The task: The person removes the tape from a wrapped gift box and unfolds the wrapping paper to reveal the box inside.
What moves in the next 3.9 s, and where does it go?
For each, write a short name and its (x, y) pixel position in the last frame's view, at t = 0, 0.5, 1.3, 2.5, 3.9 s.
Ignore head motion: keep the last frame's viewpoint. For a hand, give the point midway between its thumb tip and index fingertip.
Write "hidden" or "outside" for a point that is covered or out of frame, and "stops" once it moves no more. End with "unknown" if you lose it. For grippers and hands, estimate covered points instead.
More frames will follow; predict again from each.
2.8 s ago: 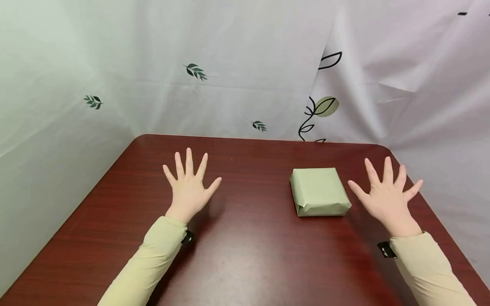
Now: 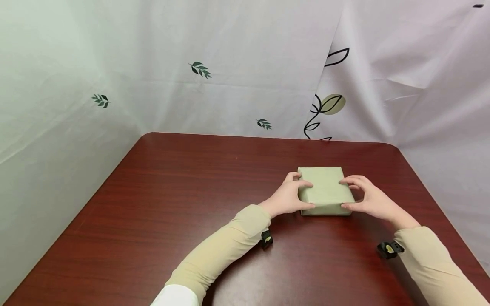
gift box wrapped in pale green paper: (325, 190) (325, 190) (328, 185) (320, 185) (316, 182)
left hand: (313, 198) (313, 198) (308, 186) (292, 168) (291, 174)
right hand: (341, 197) (339, 194) (346, 177) (345, 179) (334, 174)

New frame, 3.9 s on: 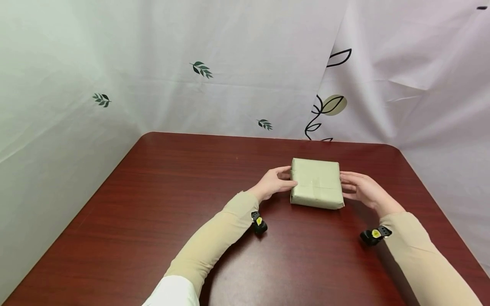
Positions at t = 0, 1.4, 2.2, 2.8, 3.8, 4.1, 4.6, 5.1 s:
left hand: (292, 175) (301, 168) (328, 192) (325, 195) (333, 198) stops
right hand: (336, 175) (345, 174) (336, 178) (335, 181) (341, 182) (345, 182) (351, 191) (359, 199)

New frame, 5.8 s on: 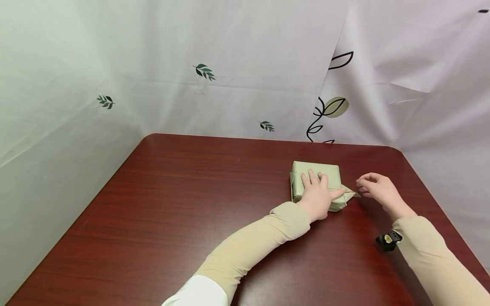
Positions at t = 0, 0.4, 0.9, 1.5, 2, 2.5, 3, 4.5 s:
left hand: (336, 202) (336, 200) (328, 191) (309, 192) (304, 202) (302, 201) (312, 202) (316, 189)
right hand: (357, 182) (345, 180) (341, 179) (335, 180) (326, 179) (316, 172) (309, 169) (322, 181)

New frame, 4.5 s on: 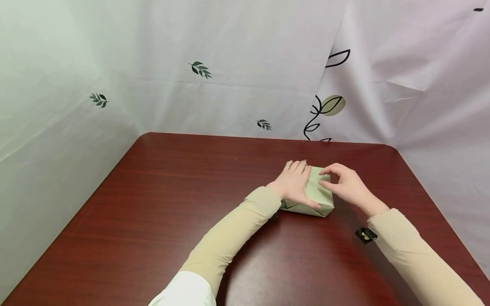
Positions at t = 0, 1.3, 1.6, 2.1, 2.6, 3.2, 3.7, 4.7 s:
right hand: (320, 179) (311, 185) (312, 185) (315, 183) (320, 182) (324, 180) (327, 179) (338, 179)

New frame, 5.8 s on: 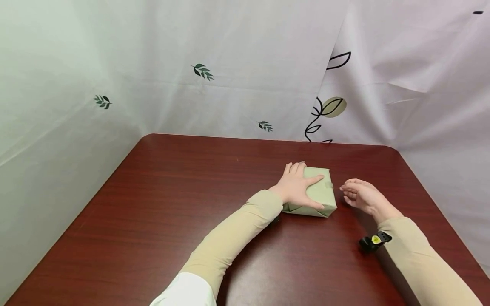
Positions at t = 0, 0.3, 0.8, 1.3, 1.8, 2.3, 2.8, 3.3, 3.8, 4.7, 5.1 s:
gift box wrapped in pale green paper: (310, 191) (309, 190) (306, 190) (306, 187) (302, 182) stops
left hand: (323, 193) (322, 190) (322, 188) (310, 183) (308, 181) (314, 182) stops
right hand: (344, 185) (341, 190) (331, 198) (333, 185) (328, 175) (324, 181) stops

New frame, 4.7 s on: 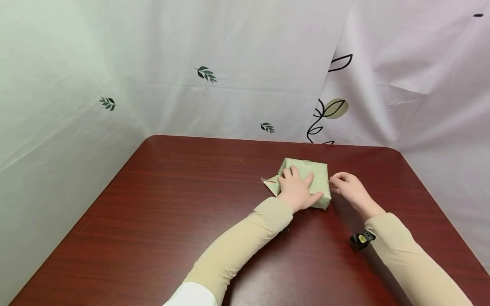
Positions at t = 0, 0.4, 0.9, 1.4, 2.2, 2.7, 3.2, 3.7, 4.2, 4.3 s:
left hand: (318, 183) (319, 182) (324, 181) (325, 183) (325, 183) (325, 183) (325, 182) (303, 176) (295, 177) (295, 177)
right hand: (329, 180) (328, 183) (331, 183) (340, 185) (353, 195) (354, 186) (332, 175) (325, 174) stops

